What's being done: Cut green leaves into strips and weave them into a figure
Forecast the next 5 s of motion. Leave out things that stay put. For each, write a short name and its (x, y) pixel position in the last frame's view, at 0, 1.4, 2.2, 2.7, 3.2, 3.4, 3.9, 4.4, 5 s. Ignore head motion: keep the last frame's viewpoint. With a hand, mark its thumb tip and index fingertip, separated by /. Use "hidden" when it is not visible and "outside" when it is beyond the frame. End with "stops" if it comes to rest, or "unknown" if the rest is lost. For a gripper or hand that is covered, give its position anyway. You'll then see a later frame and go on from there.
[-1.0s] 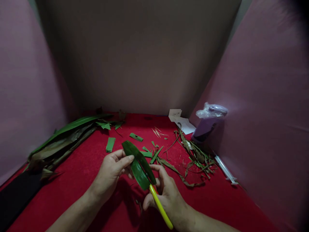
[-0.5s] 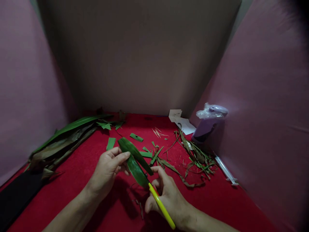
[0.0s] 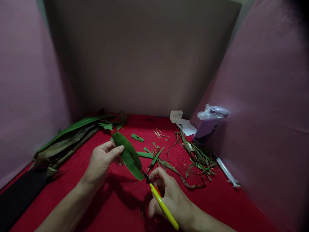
green leaf strip: (128, 156) (142, 171) (142, 171) stops
left hand: (125, 147)/(123, 150) (139, 158)/(138, 166) (139, 159)/(137, 167) (140, 160)/(137, 169) (140, 162)/(138, 170) (140, 163)/(138, 171) (142, 163)/(142, 167) (136, 156)/(133, 162) (136, 156)/(133, 161)
right hand: (145, 214)/(153, 184) (143, 202)/(152, 182) (158, 205)/(150, 184) (156, 204)/(151, 184) (151, 209)/(148, 184) (151, 210)/(148, 185) (143, 204)/(151, 187) (142, 207)/(151, 189) (151, 213)/(150, 189)

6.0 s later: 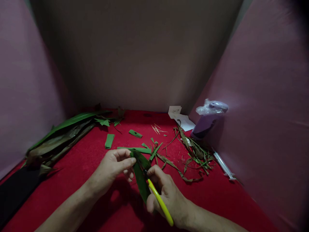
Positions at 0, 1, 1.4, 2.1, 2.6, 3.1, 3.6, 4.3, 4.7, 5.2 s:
scissors with yellow and red handles: (154, 191) (171, 152) (177, 162) stops
green leaf strip: (140, 176) (137, 178) (126, 179) (136, 177) (148, 178) (147, 176) (144, 173) (146, 169) (146, 177) (151, 175)
green leaf strip: hidden (153, 162) (153, 162) (152, 161) (155, 162) (154, 173) (153, 179) (153, 177) (152, 180) (157, 176)
left hand: (138, 159)/(132, 164) (133, 155)/(129, 158) (122, 150)/(121, 154) (133, 155)/(128, 158) (143, 159)/(139, 164) (143, 159)/(142, 162) (139, 157)/(135, 160) (141, 157)/(141, 162) (137, 151)/(140, 157) (144, 160)/(145, 156)
right hand: (138, 204)/(148, 184) (168, 152)/(168, 147) (159, 152)/(159, 153) (150, 156)/(156, 155) (156, 156)/(158, 159) (152, 163)/(154, 163) (153, 162)/(154, 164) (144, 177)/(146, 169) (148, 169)/(145, 172) (150, 167)/(152, 175)

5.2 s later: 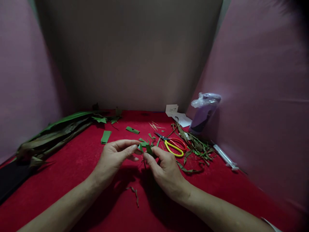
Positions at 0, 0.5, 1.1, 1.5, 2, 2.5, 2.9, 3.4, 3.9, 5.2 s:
green leaf strip: (146, 161) (142, 167) (145, 166) (146, 167) (142, 165) (140, 164) (140, 163) (143, 163) (144, 160) (141, 164)
green leaf strip: (153, 162) (169, 178) (149, 171) (153, 171) (155, 173) (155, 174) (153, 175) (152, 175) (153, 176) (146, 172)
left hand: (139, 146)/(140, 142) (135, 147)/(135, 143) (139, 148)/(141, 147) (139, 145)/(145, 150) (138, 147)/(133, 136) (136, 145)/(132, 146) (136, 142)/(133, 145) (138, 145)/(137, 144) (142, 145)/(141, 150) (136, 146)/(138, 148)
right hand: (146, 154)/(148, 162) (149, 148)/(144, 149) (147, 151)/(149, 150) (149, 149)/(147, 150) (150, 145)/(151, 149) (153, 141)/(155, 144) (152, 142)/(155, 147) (152, 141)/(155, 147) (149, 143)/(151, 148) (150, 141)/(146, 159)

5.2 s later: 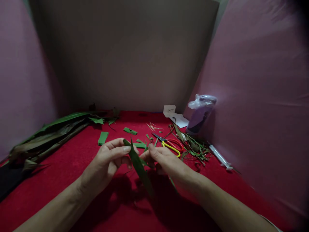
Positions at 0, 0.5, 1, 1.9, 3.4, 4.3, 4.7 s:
green leaf strip: (138, 166) (136, 166) (142, 165) (136, 159) (139, 163) (139, 166) (136, 166)
green leaf strip: (143, 174) (148, 153) (143, 164) (137, 158) (141, 162) (140, 164) (137, 166)
left hand: (133, 148)/(135, 150) (132, 146)/(128, 149) (132, 142)/(137, 150) (131, 144)/(127, 144) (131, 141)/(134, 149) (136, 149)/(134, 152) (137, 149)/(134, 157)
right hand: (147, 143)/(143, 161) (145, 151)/(151, 155) (141, 159)/(145, 164) (137, 171)/(143, 170) (140, 158)/(144, 165) (139, 162)/(141, 166) (137, 166)/(138, 170)

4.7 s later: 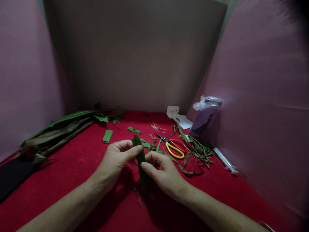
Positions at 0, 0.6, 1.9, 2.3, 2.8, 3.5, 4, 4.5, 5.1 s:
green leaf strip: (142, 164) (142, 164) (142, 165) (142, 165) (142, 167) (140, 155) (141, 153) (140, 155) (143, 151)
green leaf strip: (143, 164) (143, 163) (142, 165) (143, 165) (142, 167) (140, 155) (141, 153) (140, 155) (144, 151)
left hand: (143, 147)/(140, 155) (142, 145)/(142, 145) (141, 144)/(139, 148) (139, 143)/(139, 148) (137, 140)/(136, 148) (135, 139)/(135, 139) (142, 150)/(141, 145) (141, 145)/(139, 144) (143, 148)/(143, 147)
right hand: (142, 164)/(143, 169) (142, 164)/(146, 170) (142, 166)/(146, 172) (142, 165)/(147, 171) (145, 154)/(148, 171) (139, 167)/(147, 168) (139, 165)/(147, 167) (141, 159)/(144, 165) (147, 154)/(149, 160)

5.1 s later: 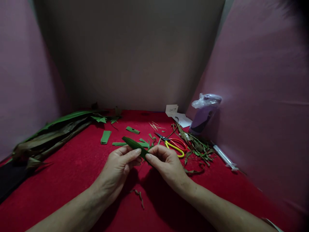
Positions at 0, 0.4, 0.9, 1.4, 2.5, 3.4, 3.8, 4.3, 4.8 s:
green leaf strip: (142, 151) (142, 151) (139, 151) (140, 153) (142, 153) (149, 154) (147, 164) (146, 169) (147, 163)
green leaf strip: (142, 151) (143, 151) (140, 151) (141, 153) (142, 153) (149, 154) (147, 164) (146, 169) (148, 163)
left hand: (141, 149)/(142, 148) (139, 146)/(138, 149) (137, 146)/(140, 150) (140, 148)/(139, 150) (142, 148)/(141, 150) (137, 142)/(137, 140) (147, 164)/(151, 168) (149, 171)/(146, 178) (143, 165)/(141, 171)
right hand: (146, 155)/(148, 161) (148, 155)/(144, 155) (151, 158)/(140, 155) (149, 159)/(141, 157) (144, 158)/(149, 162) (151, 155)/(155, 158) (149, 166)/(151, 168) (147, 166)/(148, 172) (152, 157)/(154, 162)

